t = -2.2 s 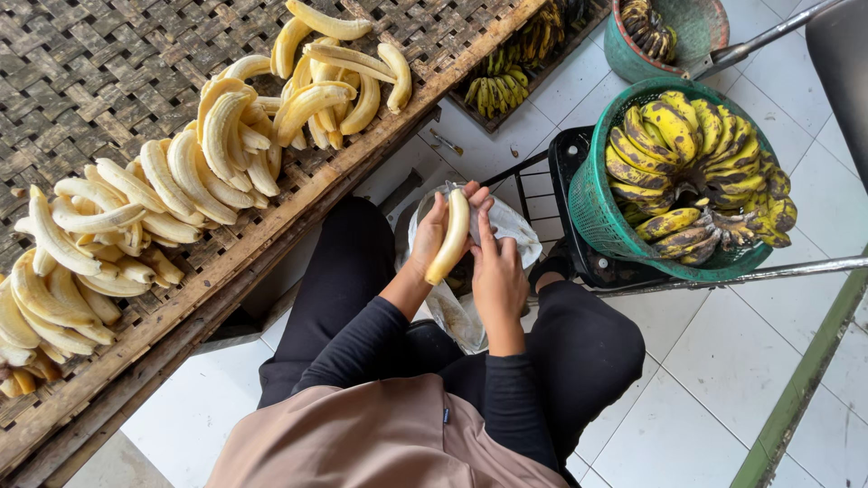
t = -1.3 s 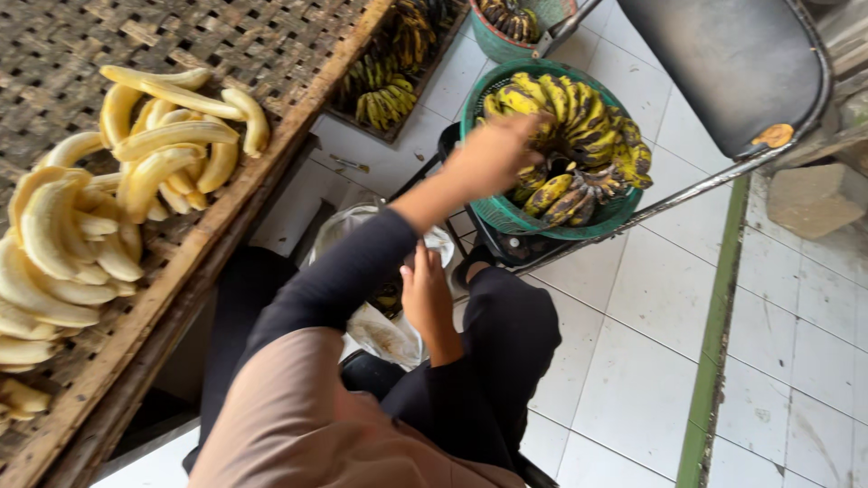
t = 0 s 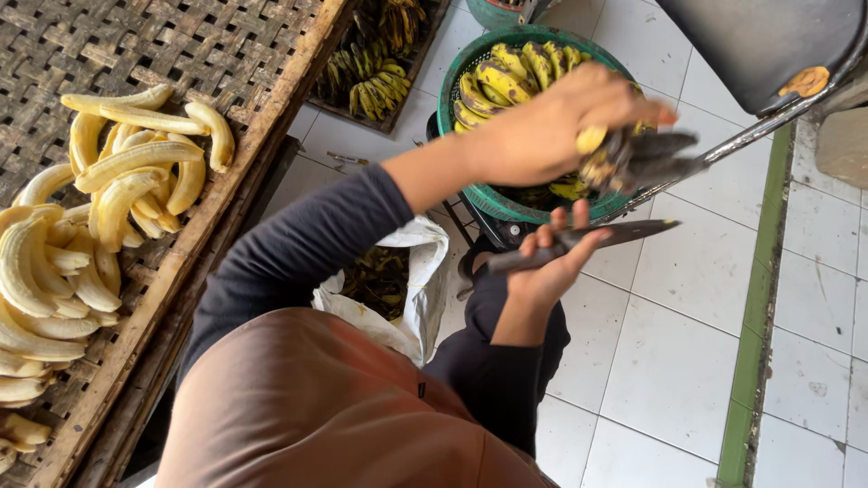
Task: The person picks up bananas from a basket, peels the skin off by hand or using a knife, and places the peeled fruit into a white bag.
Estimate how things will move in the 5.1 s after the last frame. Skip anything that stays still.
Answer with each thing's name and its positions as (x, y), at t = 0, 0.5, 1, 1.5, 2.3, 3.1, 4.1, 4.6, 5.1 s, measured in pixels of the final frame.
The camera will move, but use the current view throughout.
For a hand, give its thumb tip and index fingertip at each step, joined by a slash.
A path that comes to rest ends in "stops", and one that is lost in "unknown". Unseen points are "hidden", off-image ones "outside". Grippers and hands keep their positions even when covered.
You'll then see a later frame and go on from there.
kitchen knife: (586, 239) (662, 255) (671, 301) (441, 211) (352, 243) (365, 253) (385, 247) (406, 240) (393, 233)
dark-skinned banana: (662, 169) (627, 240) (634, 275) (422, 227) (305, 245) (292, 252) (334, 239) (340, 279) (330, 283)
small banana bunch with stalk: (610, 156) (598, 159) (570, 207) (516, 207) stops
left hand: (621, 161)/(666, 115) (583, 169)/(603, 117) (544, 203)/(596, 175) (395, 257)/(389, 209) (335, 261)/(337, 232) (299, 263)/(295, 227) (336, 259)/(325, 220) (328, 293)/(351, 270) (336, 278)/(355, 270)
right hand: (605, 238)/(582, 212) (604, 207)/(621, 220) (627, 243)/(641, 257) (401, 236)/(413, 239) (358, 259)/(367, 232) (368, 242)/(361, 263) (360, 267)/(360, 267) (394, 232)/(396, 234) (376, 250)/(376, 242)

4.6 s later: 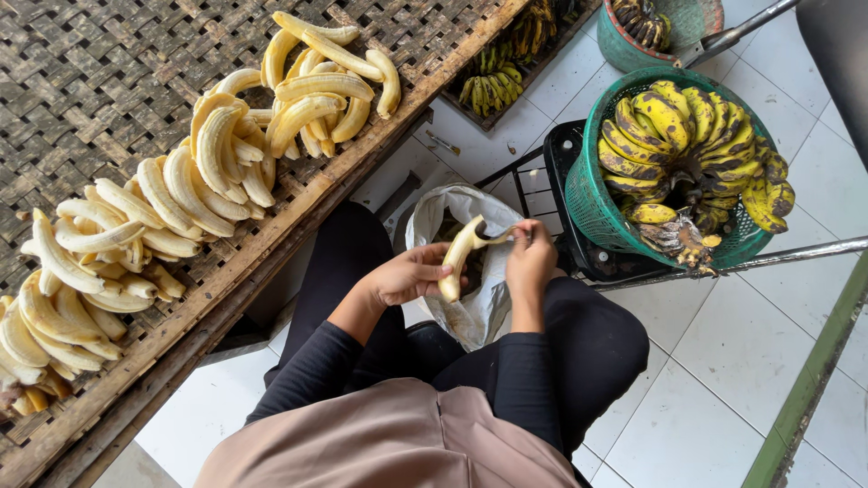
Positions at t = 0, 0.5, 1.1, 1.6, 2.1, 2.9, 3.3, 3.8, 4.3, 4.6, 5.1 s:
kitchen knife: (526, 236) (508, 227) (508, 230) (482, 227) (487, 235) (540, 237) (589, 230) (498, 223) (556, 231) (550, 227) (484, 224)
dark-skinned banana: (458, 255) (441, 256) (443, 228) (439, 220) (436, 223) (467, 267) (450, 265) (470, 239) (437, 217) (407, 210) (438, 218)
left hand: (449, 264)/(467, 249) (451, 253)/(465, 250) (452, 220)/(450, 208) (458, 220)/(435, 194) (458, 222)/(433, 198) (473, 301)/(490, 256) (456, 269)/(471, 259) (475, 256)/(471, 224) (417, 210)/(424, 195) (379, 201)/(393, 188) (435, 217)/(420, 196)
right hand: (517, 226)/(518, 228) (489, 238)/(486, 230) (480, 249)/(491, 232) (477, 238)/(481, 241) (464, 249)/(471, 246) (521, 228)/(527, 231) (557, 229)/(562, 229) (479, 231)/(481, 228) (532, 225)/(525, 232) (521, 229)/(520, 230) (472, 236)/(478, 235)

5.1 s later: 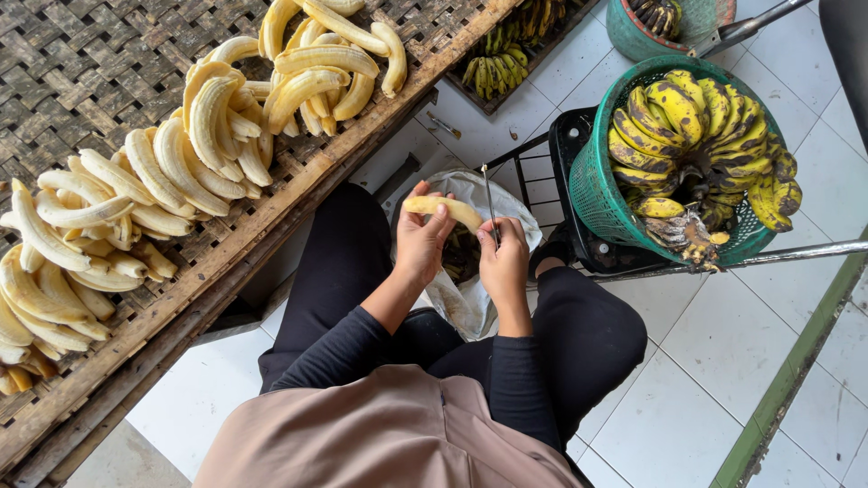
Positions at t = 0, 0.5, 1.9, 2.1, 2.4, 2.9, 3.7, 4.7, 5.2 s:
kitchen knife: (492, 217) (495, 215) (527, 237) (543, 235) (539, 216) (527, 221) (476, 233) (465, 217) (468, 204)
dark-skinned banana: (445, 207) (450, 210) (420, 189) (420, 190) (454, 209) (491, 226) (464, 189) (464, 195) (475, 214)
left hand: (442, 206)/(427, 184) (453, 212)/(432, 189) (412, 189)/(392, 173) (417, 191)/(395, 173) (460, 214)/(436, 181) (444, 219)/(466, 224) (442, 118)/(455, 99) (441, 132)/(470, 119) (452, 151)/(485, 144)
right hand: (479, 228)/(485, 227) (484, 226)/(488, 225) (516, 258)/(512, 249) (532, 256)/(531, 252) (500, 240)/(515, 210) (477, 236)/(497, 220) (487, 260)/(486, 216) (482, 249)/(483, 212) (486, 239)/(484, 205)

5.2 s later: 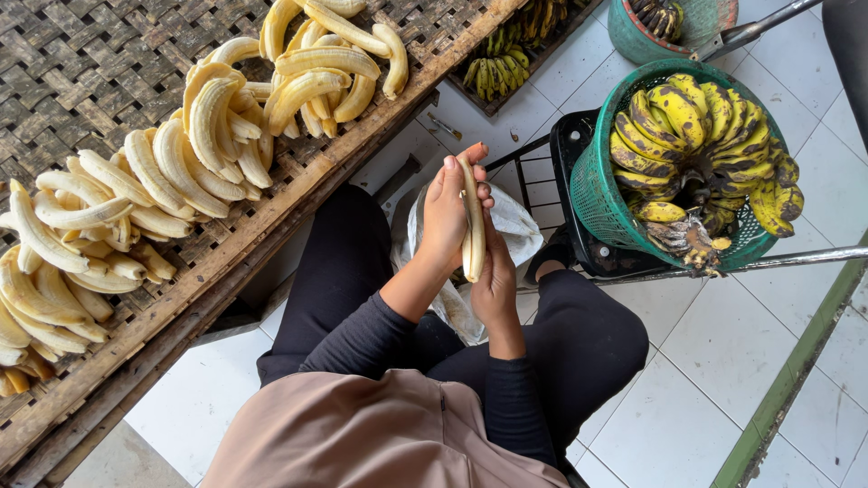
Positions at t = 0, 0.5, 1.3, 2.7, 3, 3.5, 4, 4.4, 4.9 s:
kitchen knife: (467, 210) (463, 194) hidden (633, 311) (733, 268) (823, 269) (770, 257) (625, 203) (502, 234)
dark-skinned banana: (473, 220) (470, 230) (453, 233) (363, 44) stops
small yellow spotted banana: (660, 211) (660, 211) (660, 211) hidden hidden (755, 216) (603, 247) (527, 225) (484, 228)
small banana bunch with stalk: (689, 241) (689, 241) (689, 241) (689, 241) (690, 254) (784, 244) (706, 244) (686, 243) (686, 243)
left hand: (451, 156)/(484, 150) (447, 170)/(481, 164) (429, 182)/(463, 171) (660, 218)/(727, 197) (649, 243)/(716, 200) (729, 229)/(753, 180) (658, 214)/(641, 235) (514, 199)/(523, 213) (487, 209)/(497, 223)
right hand: (484, 246)/(483, 211) (465, 247)/(475, 211) (466, 240)/(471, 208) (618, 279)/(641, 289) (680, 260)/(707, 262) (778, 247)/(781, 249) (723, 238)/(762, 241) (613, 238)/(631, 205) (505, 249)/(523, 220)

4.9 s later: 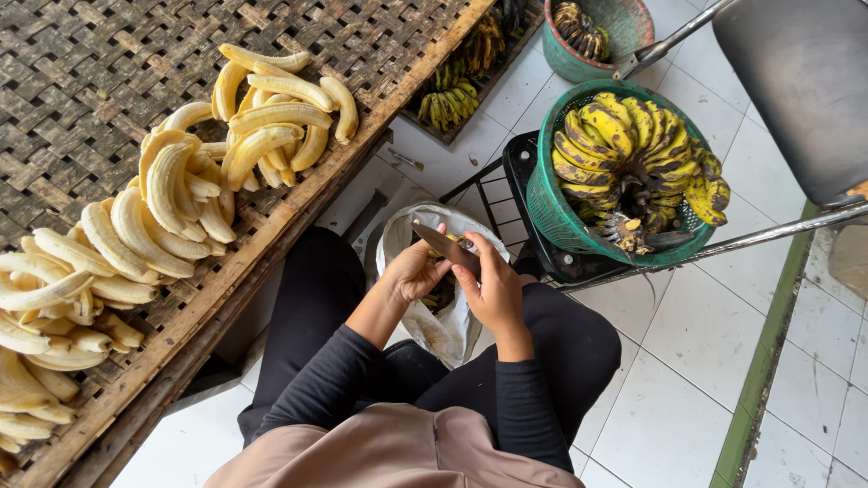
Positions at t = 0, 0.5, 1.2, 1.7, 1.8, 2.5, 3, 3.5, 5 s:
kitchen knife: (450, 249) (459, 226) (463, 243) (473, 240) (459, 239) (483, 237) (476, 243) (488, 253) (444, 236)
small yellow spotted banana: (437, 245) (431, 279) (428, 278) (395, 265) (407, 266) (440, 250) (434, 257) (414, 243) (416, 239)
left hand: (439, 226)/(452, 238) (426, 271)/(438, 247) (426, 260)/(429, 253) (401, 271)/(401, 241) (413, 266)/(413, 241) (436, 255)/(441, 236) (442, 260)/(439, 240) (416, 237)/(408, 213) (417, 230)/(420, 224)
right hand: (455, 264)/(469, 233) (467, 248)/(461, 249) (448, 264)/(450, 266) (459, 248)/(460, 244) (447, 249)/(444, 242) (455, 248)/(453, 239) (452, 253)/(452, 248) (467, 246)/(467, 246) (442, 249)/(443, 248)

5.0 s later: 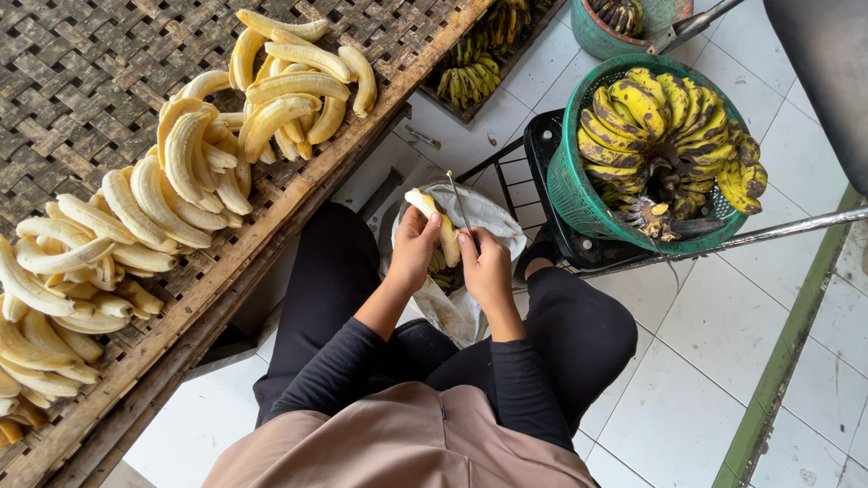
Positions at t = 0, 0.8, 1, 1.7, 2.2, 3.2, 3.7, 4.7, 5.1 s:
kitchen knife: (464, 220) (524, 212) (493, 217) (469, 222) (494, 214) (433, 248) (432, 244) (438, 223) (456, 221)
small yellow spotted banana: (437, 221) (414, 212) (409, 199) (439, 226) (414, 224) (419, 200) (424, 203) (451, 239) (434, 248)
left hand: (436, 213)/(440, 208) (424, 210)/(409, 184) (419, 204)/(400, 174) (455, 230)/(441, 205) (430, 208)/(412, 178) (376, 160)/(408, 149) (382, 162)/(414, 152) (424, 190)/(457, 187) (412, 208)/(447, 199)
right hand: (462, 233)/(462, 231) (511, 223)/(509, 226) (492, 233)/(495, 234) (459, 235)/(467, 233) (477, 238)/(491, 218) (450, 273)/(445, 235) (450, 269)/(447, 230) (457, 251)/(458, 214) (472, 250)/(469, 210)

